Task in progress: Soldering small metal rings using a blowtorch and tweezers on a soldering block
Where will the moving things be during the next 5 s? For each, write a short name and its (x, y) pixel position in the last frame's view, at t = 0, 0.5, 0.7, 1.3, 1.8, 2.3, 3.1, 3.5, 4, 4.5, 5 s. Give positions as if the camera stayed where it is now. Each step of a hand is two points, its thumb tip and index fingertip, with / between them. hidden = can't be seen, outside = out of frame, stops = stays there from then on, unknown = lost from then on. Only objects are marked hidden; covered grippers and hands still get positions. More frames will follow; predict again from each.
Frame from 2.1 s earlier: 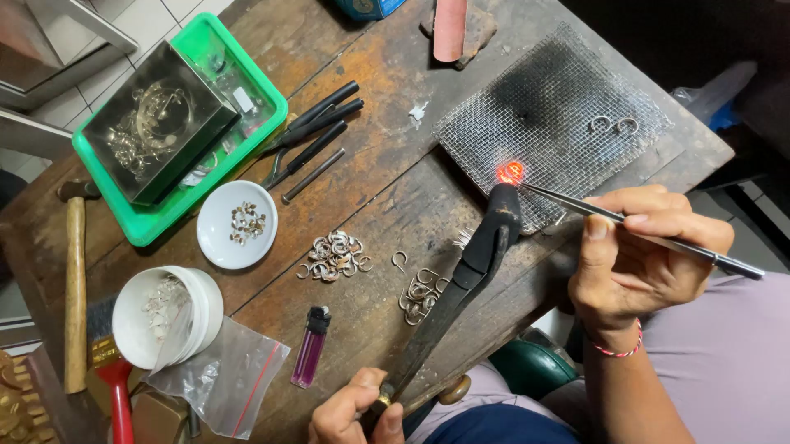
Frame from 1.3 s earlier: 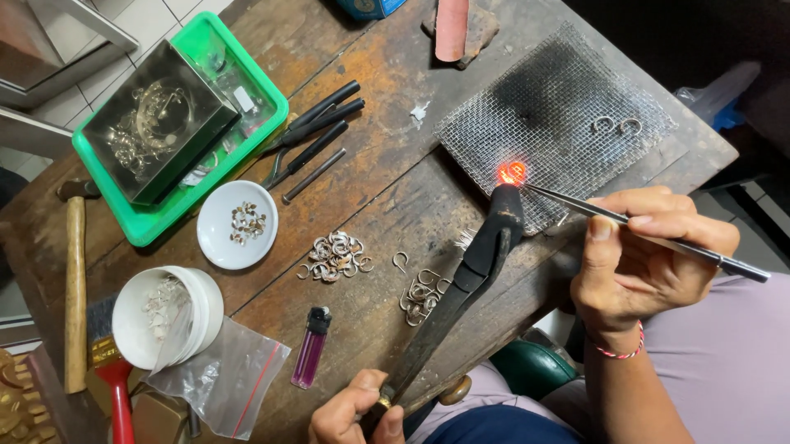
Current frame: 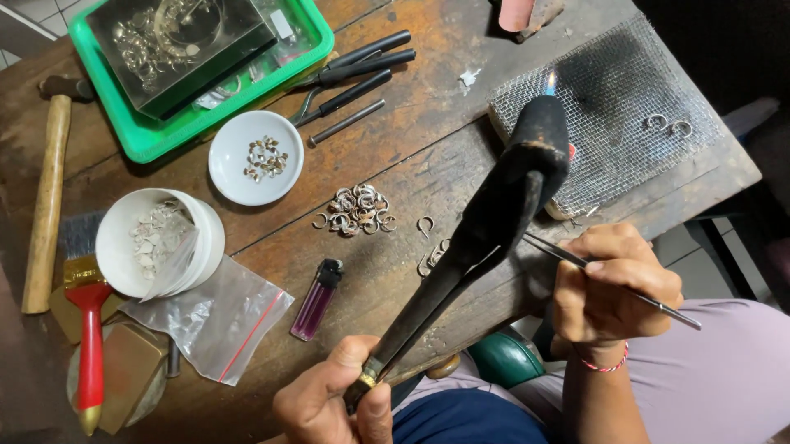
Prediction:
metal tweezers: (610, 280) (536, 286) (509, 265) (715, 229) (705, 195) (713, 185) outside outside (721, 223) stops
small silver ring: (561, 154) (561, 154) (561, 154) (561, 154) (561, 154) (567, 152) (638, 148) (683, 114) (675, 114) stops
small silver ring: (425, 226) (425, 226) (425, 226) (570, 178) (566, 171) stops
left hand: (375, 388)/(338, 359) (380, 399)/(355, 372) (380, 397)/(350, 369) (378, 379)/(350, 363) (379, 374)/(352, 358) (382, 373)/(357, 359) unknown
right hand: (574, 260)/(603, 272) (489, 274)/(514, 271) (487, 267)/(505, 257) (669, 203)/(717, 217) (662, 172)/(700, 186) (673, 166)/(697, 176) outside outside (679, 218)/(745, 225) (668, 212)/(736, 226) (676, 201)/(742, 220)

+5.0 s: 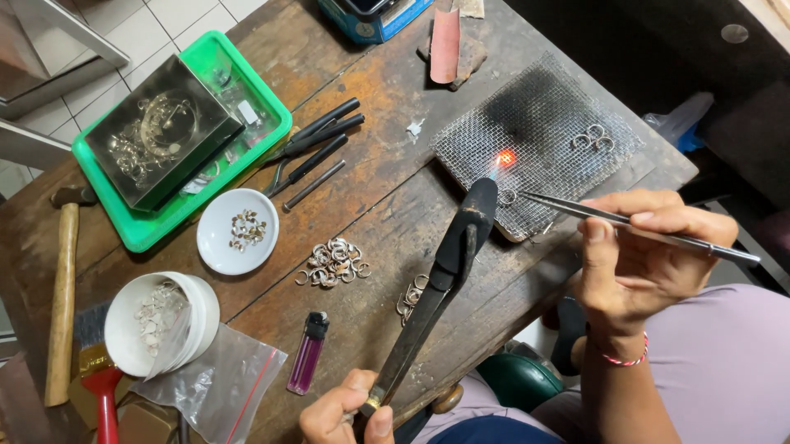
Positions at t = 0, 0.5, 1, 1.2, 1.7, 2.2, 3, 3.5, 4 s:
black blowtorch: (439, 281) (439, 284) (449, 284) (451, 283) (440, 283) (445, 283) (456, 287) (446, 285) (457, 291)
metal tweezers: (637, 227) (616, 237) (647, 151) (617, 152) (648, 219) (622, 216) (621, 221) (635, 221) (626, 223)
small silver ring: (509, 197) (507, 202) (525, 181) (507, 175) stops
right hand: (597, 214)/(652, 224) (582, 225)/(626, 230) (603, 157)/(660, 145) (584, 162)/(624, 146) (609, 207)/(660, 217) (588, 208)/(637, 216) (586, 212)/(633, 221) (599, 212)/(646, 222) (596, 212)/(644, 221)

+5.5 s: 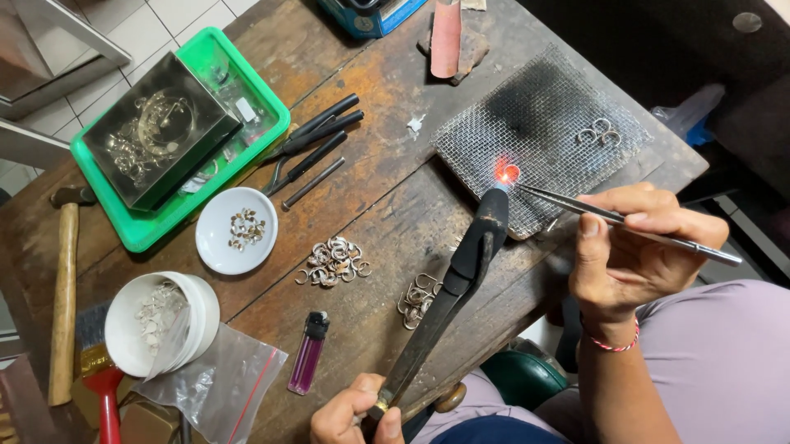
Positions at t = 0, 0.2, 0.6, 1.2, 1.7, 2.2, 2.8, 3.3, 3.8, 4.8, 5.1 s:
black blowtorch: (454, 286) (453, 288) (441, 285) (453, 287) (463, 291) (346, 292) (454, 289) (399, 273) (452, 286) (450, 285) (358, 286)
metal tweezers: (630, 222) (629, 222) (628, 223) (632, 223) (632, 223) (634, 219) (634, 220) (633, 221) (630, 221) (633, 222) (643, 231)
left hand: (389, 411)/(365, 396) (389, 409)/(366, 396) (383, 416)/(358, 403) (391, 410)/(368, 398) (398, 408)/(375, 395) (362, 418)/(360, 408) (394, 409)/(373, 398) (372, 402)/(351, 409) (393, 406)/(369, 395) (393, 405)/(368, 394) (330, 414)/(367, 396)
right hand: (592, 213)/(643, 222) (592, 215)/(645, 223) (592, 212)/(643, 224) (596, 212)/(645, 224) (598, 214)/(646, 224) (599, 213)/(647, 223) (599, 210)/(648, 220) (596, 211)/(648, 219) (596, 210)/(646, 220) (598, 212)/(649, 221) (608, 221)/(660, 236)

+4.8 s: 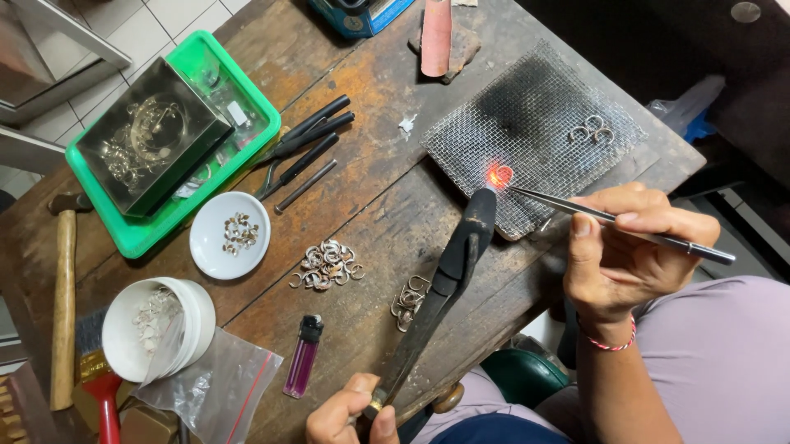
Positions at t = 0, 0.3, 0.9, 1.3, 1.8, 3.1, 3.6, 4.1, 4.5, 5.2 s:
black blowtorch: (441, 286) (351, 287) (407, 288) (414, 284) (415, 284) (403, 281) (393, 279) (399, 281) (412, 277) (407, 278)
metal tweezers: (621, 223) (630, 233) (535, 289) (537, 292) (534, 287) (598, 211) (690, 215) (592, 296) (512, 316) (613, 288)
small silver ring: (504, 174) (504, 174) (504, 174) (504, 174) (504, 174) (498, 175) (575, 156) (590, 144) stops
left hand: (382, 408)/(359, 397) (323, 416)/(361, 397) (352, 435)/(325, 415) (355, 438)/(330, 415) (358, 434)/(335, 413) (353, 419)/(331, 407) (356, 415)/(328, 407) (349, 417)/(330, 405) (356, 426)/(330, 404) (354, 417)/(333, 406)
right hand: (585, 213)/(636, 222) (594, 223)/(647, 238) (497, 281)/(528, 287) (499, 286)/(536, 290) (499, 282)/(532, 285) (569, 197)/(601, 200) (654, 189)/(690, 203) (563, 289)/(606, 294) (479, 313)/(502, 317) (549, 262)/(569, 273)

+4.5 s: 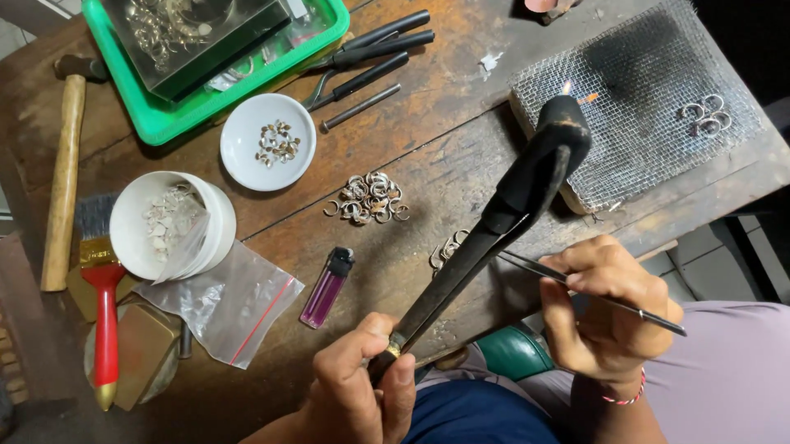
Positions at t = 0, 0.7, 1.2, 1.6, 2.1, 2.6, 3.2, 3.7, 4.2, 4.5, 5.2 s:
black blowtorch: (491, 227) (479, 229) (486, 229) (475, 228) (457, 228) (456, 237) (456, 241) (472, 240) (497, 239) (508, 247) (501, 247)
metal tweezers: (590, 291) (735, 281) (626, 237) (607, 237) outside (786, 193) outside (760, 189) outside outside (776, 218)
small silver ring: hidden hidden hidden (534, 206) (658, 131) (654, 126) (627, 135) (623, 146) (643, 137) stops
left hand: (403, 371)/(377, 344) (402, 362)/(375, 346) (399, 360)/(374, 343) (401, 355)/(376, 337) (392, 348)/(367, 332) (395, 344)/(372, 335) (395, 346)/(374, 343) (406, 357)/(379, 342) (415, 351)/(389, 336) (423, 358)/(396, 341) (423, 360)/(395, 341)
right hand: (548, 281)/(578, 289) (657, 240)/(682, 256) (623, 229)/(601, 225) (613, 258)/(584, 238) (763, 195)/outside (722, 179)/(787, 187) (740, 182)/outside (705, 168)/(758, 172) (747, 118)/outside outside (734, 200)/(789, 220)

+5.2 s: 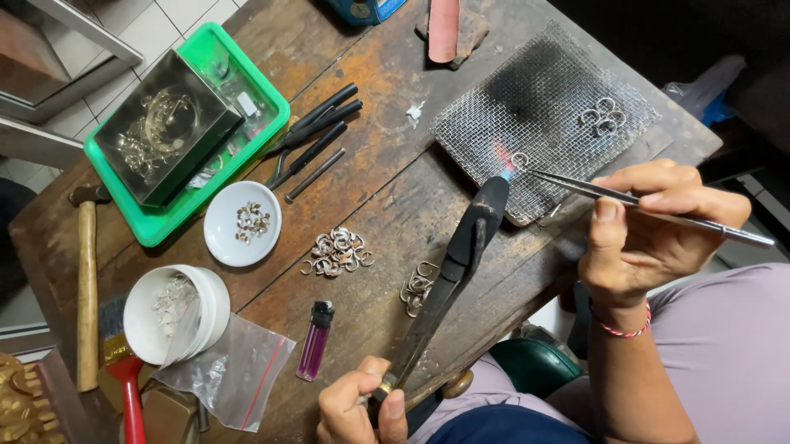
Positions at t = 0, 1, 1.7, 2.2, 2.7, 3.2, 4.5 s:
black blowtorch: (449, 274) (436, 274) (461, 284) (458, 283) (457, 280) (450, 280) (433, 279)
metal tweezers: (649, 206) (647, 206) (650, 216) (649, 217) (652, 215) (650, 217) (664, 216)

